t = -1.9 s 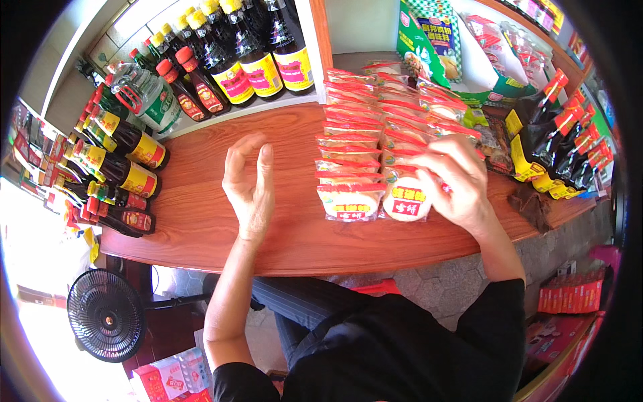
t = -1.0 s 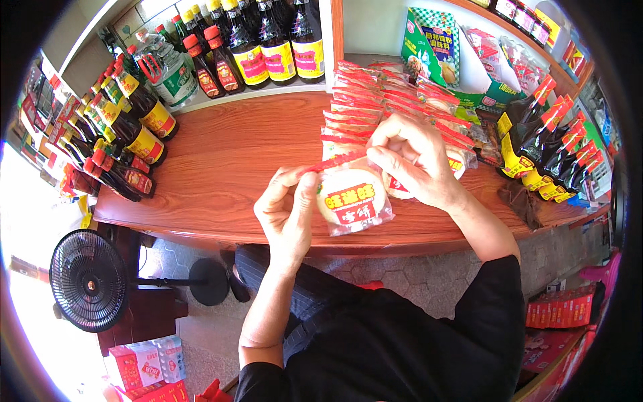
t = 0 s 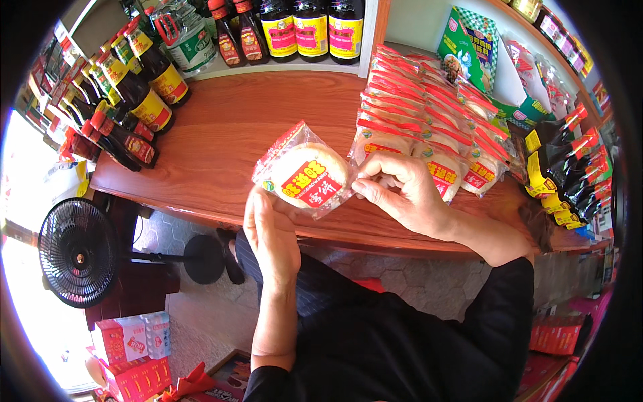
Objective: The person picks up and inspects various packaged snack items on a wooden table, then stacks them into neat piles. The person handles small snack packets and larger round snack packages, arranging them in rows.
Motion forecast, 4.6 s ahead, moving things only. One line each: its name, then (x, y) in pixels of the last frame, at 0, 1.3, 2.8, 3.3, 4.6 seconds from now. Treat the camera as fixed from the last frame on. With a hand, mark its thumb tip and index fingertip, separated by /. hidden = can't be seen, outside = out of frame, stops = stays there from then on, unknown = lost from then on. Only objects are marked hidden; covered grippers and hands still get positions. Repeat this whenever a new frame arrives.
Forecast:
red-edged rice cracker packet: (306, 175) (313, 173) (350, 197) (341, 153) (237, 66)
left hand: (256, 193)/(271, 174) (336, 211)/(322, 184) (317, 182)/(291, 147) (375, 178)/(287, 123) (240, 67)/(203, 69)
right hand: (357, 187)/(357, 188) (363, 186)/(365, 180) (378, 178)/(382, 166) (390, 165)/(396, 152) (467, 148)/(471, 136)

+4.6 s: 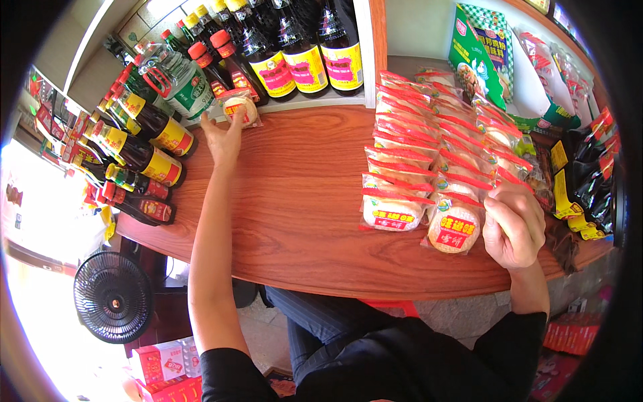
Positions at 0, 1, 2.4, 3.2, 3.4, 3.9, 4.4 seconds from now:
red-edged rice cracker packet: (393, 212) (409, 237) (311, 193) (236, 114) (235, 113) (247, 136) (247, 136)
red-edged rice cracker packet: (397, 187) (397, 187) (397, 187) (397, 187) (397, 187) (397, 187) (409, 250)
left hand: (242, 110)/(206, 114) (374, 208)/(370, 198) (344, 188)/(289, 158) (257, 112)/(215, 113) (257, 113)/(212, 112) (354, 176)/(339, 159) (380, 224)/(380, 224)
right hand: (486, 204)/(490, 197) (437, 224)/(446, 206) (450, 259)/(453, 251) (439, 267)/(432, 259) (438, 265)/(432, 257) (434, 259)/(433, 253) (439, 243)/(454, 218)

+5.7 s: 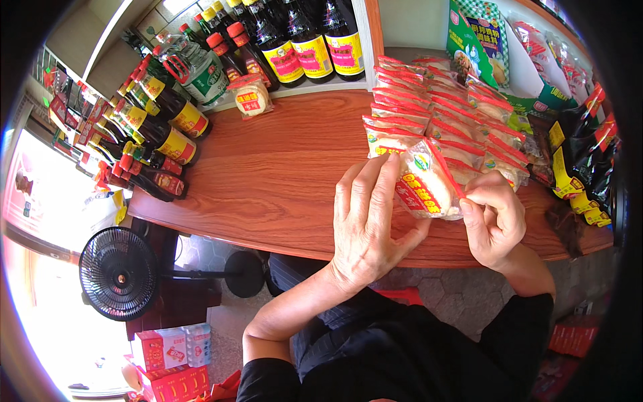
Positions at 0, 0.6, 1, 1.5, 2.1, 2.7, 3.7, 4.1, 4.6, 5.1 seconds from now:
red-edged rice cracker packet: (426, 184) (250, 111) (244, 105) (246, 104) (250, 105) (250, 105) (250, 105) (250, 105) hidden hidden
red-edged rice cracker packet: (391, 145) (391, 145) (391, 145) (391, 145) (391, 145) (412, 190) (412, 195) (410, 185) (234, 111) (241, 111)
left hand: (414, 214)/(392, 151) (275, 120)/(239, 115) (260, 107)/(228, 110) (263, 109)/(229, 108) (339, 130)/(331, 121) (386, 185)/(382, 178) (420, 212)/(372, 150) (415, 208)/(378, 145) (251, 108)/(224, 110) (257, 108)/(227, 107)
right hand: (457, 201)/(468, 193) (441, 221)/(444, 213) (440, 227)/(433, 214) (436, 224)/(428, 212) (435, 226)/(431, 213) (434, 198)/(442, 161) (443, 212)/(457, 206) (446, 217)/(460, 205) (428, 227)/(434, 216) (428, 222)/(430, 210)

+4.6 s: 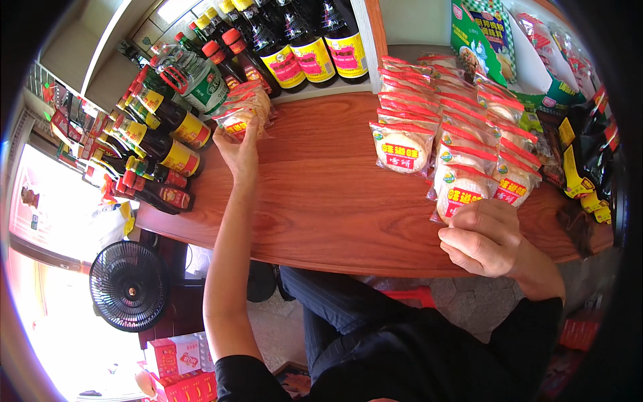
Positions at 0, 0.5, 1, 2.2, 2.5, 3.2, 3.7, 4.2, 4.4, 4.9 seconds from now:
red-edged rice cracker packet: (402, 149) (402, 149) (402, 149) (425, 219) (431, 203) (247, 131) (239, 129) (244, 126) (244, 126) (250, 126)
left hand: (254, 116)/(227, 119) (261, 116)/(230, 115) (253, 116)/(221, 115) (397, 213)/(392, 196) (432, 229)/(398, 164) (274, 129)/(228, 125) (260, 120)/(225, 121) (267, 122)/(228, 118) (268, 125)/(227, 119) (352, 134)/(337, 122)
right hand: (441, 239)/(447, 230) (440, 233)/(443, 222) (440, 233)/(441, 224) (447, 219)/(462, 209) (454, 214)/(470, 215) (446, 229)/(448, 214) (439, 235)/(439, 221) stops

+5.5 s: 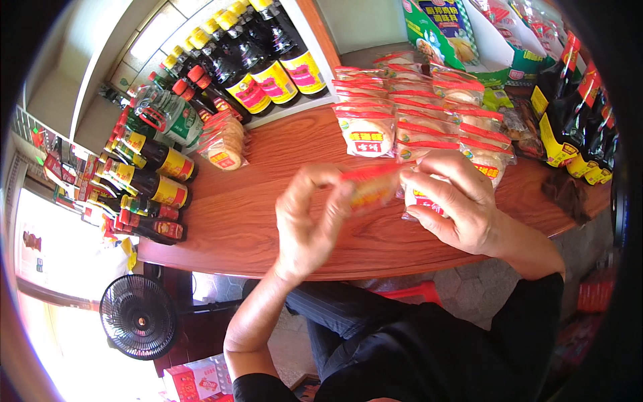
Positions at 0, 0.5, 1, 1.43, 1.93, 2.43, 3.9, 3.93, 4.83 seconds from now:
red-edged rice cracker packet: (370, 189) (386, 222) (357, 202) (211, 169) (218, 162) (220, 162) (220, 162) (220, 162) hidden
red-edged rice cracker packet: (367, 136) (367, 136) (367, 136) (367, 136) (367, 136) (367, 136) (391, 206) (392, 206) (216, 174)
left hand: (347, 187)/(343, 183) (385, 239)/(354, 208) (370, 218)/(308, 179) (225, 165)/(197, 165) (235, 158)/(202, 156) (270, 154)/(251, 140) (405, 228)/(357, 170) (404, 228)/(358, 169) (232, 167)/(204, 166)
right hand: (411, 209)/(405, 176) (415, 213)/(427, 208) (413, 227)/(413, 211) (403, 239)/(401, 229) (409, 236)/(402, 223) (406, 239)/(402, 228) (419, 208)/(432, 205) (419, 210)/(432, 205) (404, 234)/(403, 222)

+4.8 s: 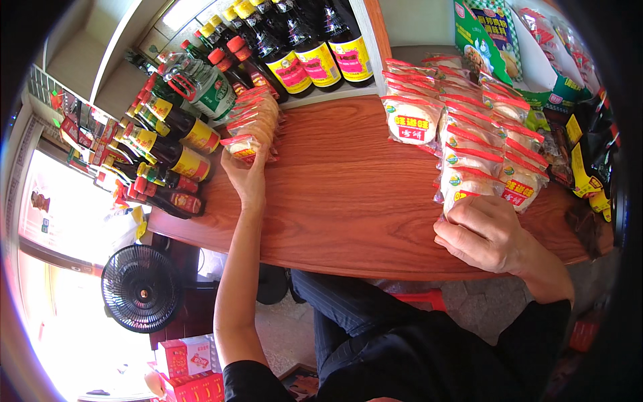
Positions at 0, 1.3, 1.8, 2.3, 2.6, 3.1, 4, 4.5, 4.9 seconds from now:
red-edged rice cracker packet: (411, 122) (403, 127) (435, 229) (438, 222) (429, 215) (235, 157) (248, 151) stops
left hand: (263, 145)/(233, 140) (372, 112)/(373, 114) (411, 219)/(406, 208) (440, 236)/(402, 171) (422, 224)/(393, 173) (258, 156)/(227, 150) (262, 159)/(217, 153) (391, 102)/(374, 93) (378, 95)/(379, 96)
right hand: (441, 239)/(444, 228) (448, 236)/(445, 221) (447, 225)/(460, 214) (461, 217)/(474, 216) (451, 233)/(460, 220) (439, 241)/(437, 232) (443, 244)/(441, 235) stops

